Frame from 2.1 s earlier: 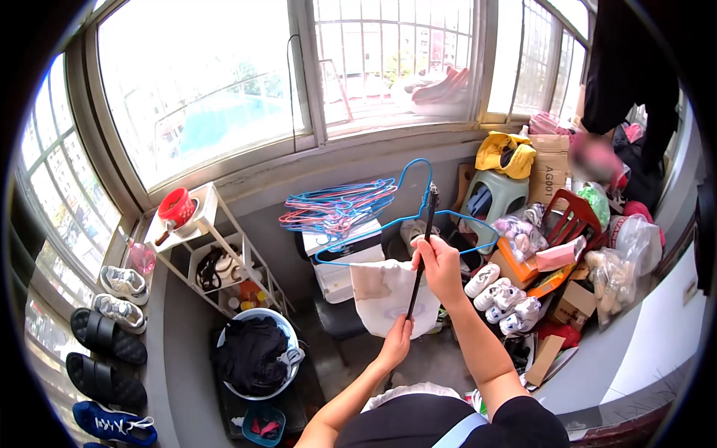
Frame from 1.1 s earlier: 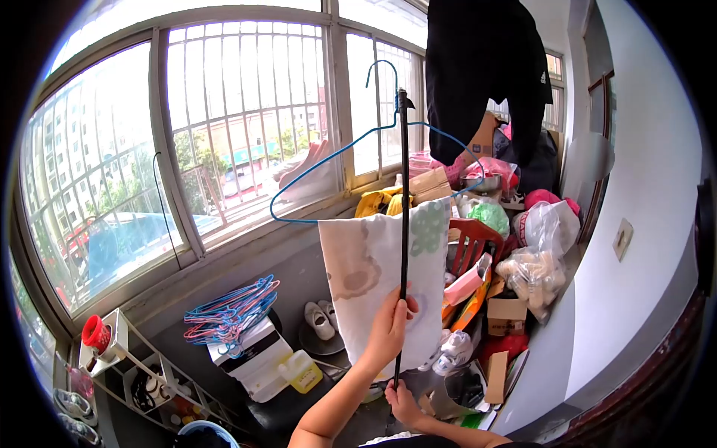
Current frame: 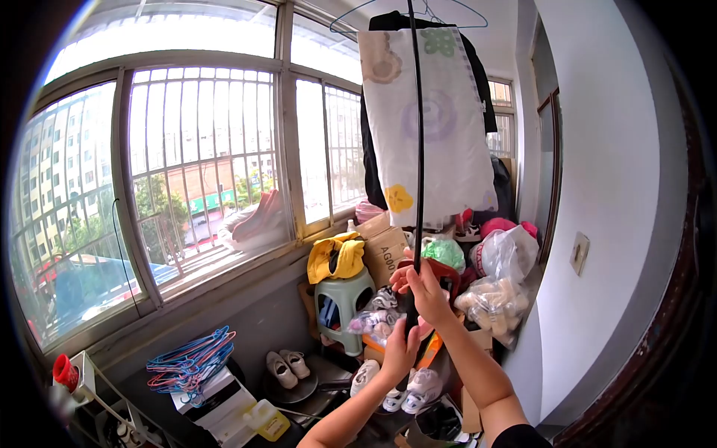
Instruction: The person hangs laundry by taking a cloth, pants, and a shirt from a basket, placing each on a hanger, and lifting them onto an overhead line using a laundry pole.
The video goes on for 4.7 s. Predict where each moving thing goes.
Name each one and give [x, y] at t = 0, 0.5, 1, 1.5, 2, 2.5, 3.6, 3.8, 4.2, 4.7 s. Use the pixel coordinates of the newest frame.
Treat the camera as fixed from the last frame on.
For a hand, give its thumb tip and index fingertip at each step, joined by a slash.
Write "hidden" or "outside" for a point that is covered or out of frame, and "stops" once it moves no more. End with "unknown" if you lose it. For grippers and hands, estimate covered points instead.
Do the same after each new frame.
black laundry pole: [421, 168] [434, 142] [430, 148] [435, 168] [442, 175] [445, 174] [441, 176] [439, 175] [410, 198] [355, 238]
white patterned cloth: [426, 125] [445, 92] [434, 95] [426, 108] [439, 108] [440, 108] [437, 109] stops
thin blue hanger: [412, 13] [431, 3] [425, 12] [432, 25] [437, 23] [434, 22] [435, 27] [438, 27] [438, 23] [434, 43]
left hand: [415, 328]/[412, 329] [432, 242]/[431, 246] [432, 233]/[432, 243] [431, 269]/[430, 263] [440, 280]/[438, 279] [445, 259]/[446, 254] [437, 281]/[436, 284] [427, 301]/[426, 303] [376, 315]/[380, 312] [361, 322]/[362, 315]
right hand: [412, 268]/[403, 252] [428, 195]/[420, 186] [424, 192]/[418, 184] [429, 230]/[424, 218] [438, 238]/[430, 230] [441, 218]/[434, 213] [433, 244]/[430, 240] [428, 253]/[424, 249] [395, 296]/[392, 294] [357, 358]/[355, 353]

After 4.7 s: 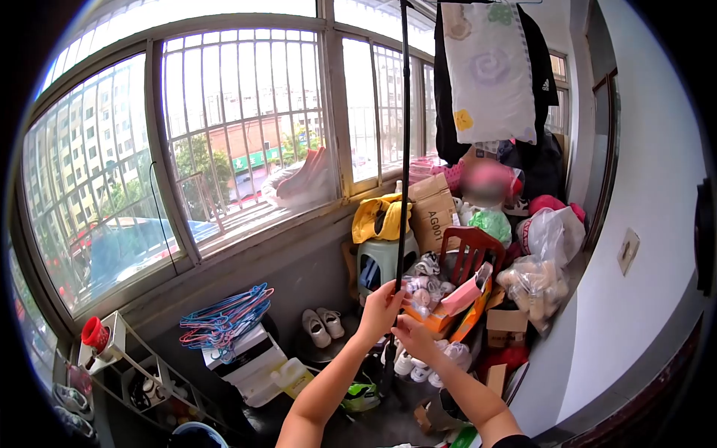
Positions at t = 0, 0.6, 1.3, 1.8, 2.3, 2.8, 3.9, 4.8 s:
black laundry pole: [404, 202] [371, 255] [283, 325] [273, 385] [265, 389] [273, 389] [268, 382] [275, 406]
white patterned cloth: [490, 73] [486, 73] [468, 81] [468, 81] hidden hidden hidden hidden
left hand: [403, 291]/[405, 283] [360, 365]/[362, 362] [280, 377]/[282, 369] [271, 410]/[272, 407] [270, 411]/[268, 406] [266, 394]/[255, 382] [264, 383]/[252, 375] [218, 442]/[201, 445]
right hand: [394, 328]/[392, 322] [356, 335]/[353, 323] [294, 406]/[292, 402] [253, 395]/[251, 384] [243, 387]/[244, 390] [260, 384]/[261, 386] [263, 379]/[257, 371] [213, 430]/[220, 424]

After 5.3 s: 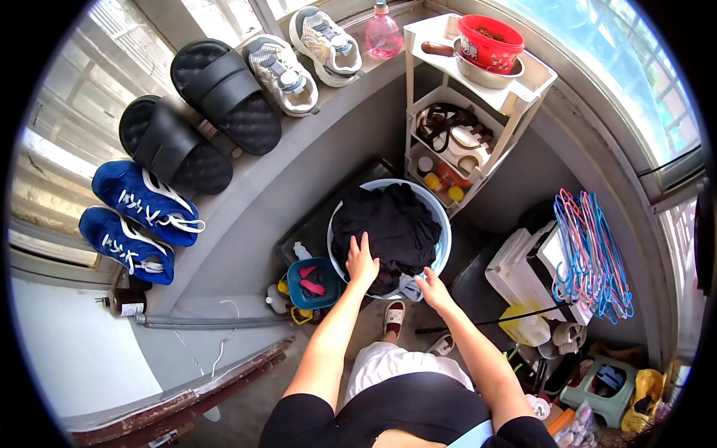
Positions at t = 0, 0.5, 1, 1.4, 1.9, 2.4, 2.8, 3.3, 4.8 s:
black drawstring pants: [387, 233] [385, 233] [386, 240] [388, 247] [386, 245] [394, 255] [397, 250] [389, 249] [404, 298]
left hand: [377, 260]/[363, 233] [390, 266]/[390, 260] [401, 289]/[396, 280] [384, 287]/[369, 268] [409, 311]/[411, 298] [378, 253]/[361, 226] [358, 215]/[353, 211] [336, 217]/[331, 209] [380, 301]/[380, 292]
right hand: [414, 278]/[425, 268] [408, 274]/[414, 269] [416, 284]/[418, 269] [433, 288]/[440, 272] [406, 285]/[419, 274] [423, 292]/[429, 281] [433, 293]/[446, 280] [429, 293]/[431, 288] [426, 348]/[431, 337]

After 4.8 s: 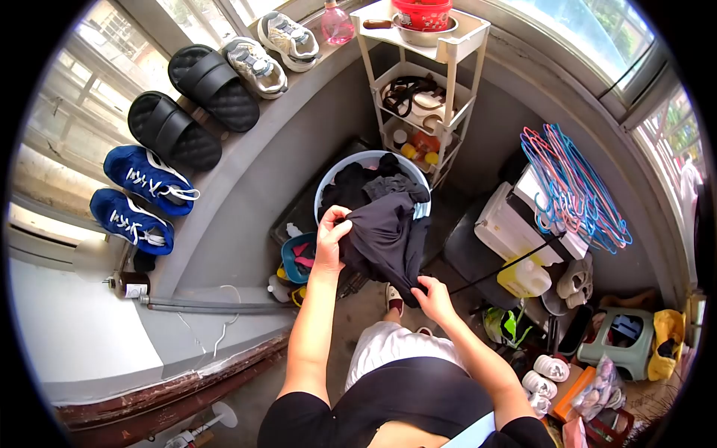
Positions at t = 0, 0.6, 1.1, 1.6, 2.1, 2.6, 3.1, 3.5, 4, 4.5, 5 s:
black drawstring pants: [383, 241] [392, 385] [361, 420] [340, 436] [322, 430] [319, 435] [339, 435] [342, 423] [339, 441] [338, 442] [429, 438]
left hand: [348, 224]/[348, 216] [352, 400]/[347, 387] [313, 420]/[306, 410] [322, 415]/[318, 403] outside/[282, 442] [308, 437]/[290, 419] [322, 447]/[317, 421] [320, 435]/[310, 406] [319, 433]/[311, 416] [345, 447]/[327, 432] [353, 445]/[344, 404]
right hand: [413, 290]/[417, 280] [423, 353]/[454, 302] [412, 392]/[407, 388] [370, 440]/[361, 437] [368, 407]/[371, 372] [351, 438]/[343, 444] [381, 399]/[374, 404] [388, 393]/[384, 388] [375, 436]/[376, 432] outside/[344, 423] outside/[484, 426]

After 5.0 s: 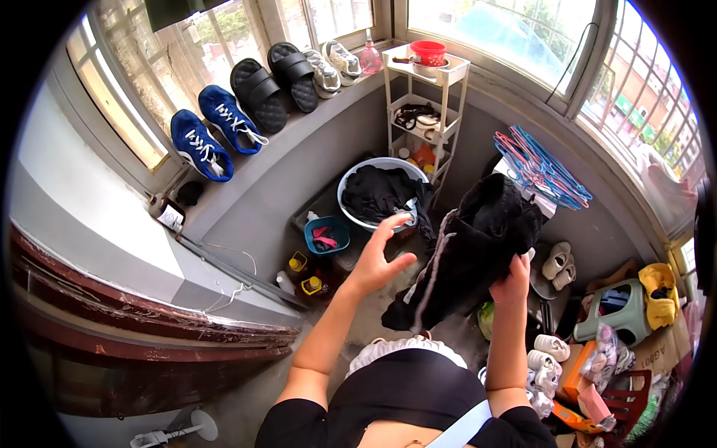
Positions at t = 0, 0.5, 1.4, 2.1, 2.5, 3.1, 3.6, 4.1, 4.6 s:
black drawstring pants: [473, 252] [497, 274] [466, 296] [470, 285] [484, 291] [482, 283] [457, 260] [453, 250] [459, 269]
left hand: [415, 258]/[406, 218] [428, 317]/[441, 307] [456, 226]/[469, 205] [403, 180]/[409, 170] [406, 183]/[395, 180] [432, 163]/[443, 155] [407, 144]/[403, 138] [399, 170]/[386, 162] [406, 200]/[404, 200]
right hand: [510, 250]/[507, 223] [549, 253]/[536, 239] [490, 306]/[529, 266] [570, 259]/[572, 251] [595, 260]/[602, 262] [597, 253]/[592, 256] [548, 259]/[563, 246] [553, 201]/[565, 187] [545, 236]/[551, 226]

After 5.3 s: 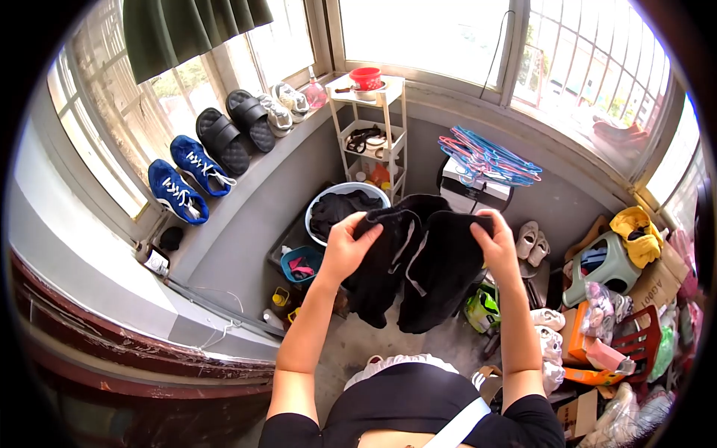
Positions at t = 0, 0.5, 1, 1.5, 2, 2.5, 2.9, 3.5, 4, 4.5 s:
black drawstring pants: [417, 258] [399, 263] [409, 238] [444, 181] [460, 162] [456, 168] [444, 187] [426, 249] [455, 272] [483, 270]
thick blue plastic hanger: hidden hidden [495, 153] [495, 153] [496, 148] [500, 126] [487, 138] [439, 198] [481, 215] [542, 254]
left hand: [380, 228]/[381, 218] [400, 243]/[399, 228] [407, 214]/[405, 204] [436, 166]/[431, 157] [452, 153]/[445, 147] [449, 159]/[442, 150] [439, 171]/[436, 160] [434, 232]/[439, 219] [451, 230]/[453, 222] [490, 226]/[479, 211]
right hand: [470, 226]/[474, 218] [417, 244]/[417, 223] [426, 214]/[421, 194] [490, 156]/[488, 153] [495, 150]/[495, 150] [509, 132]/[507, 126] [504, 148]/[502, 143] [450, 222]/[446, 218] [490, 266]/[501, 257] [569, 278]/[562, 285]

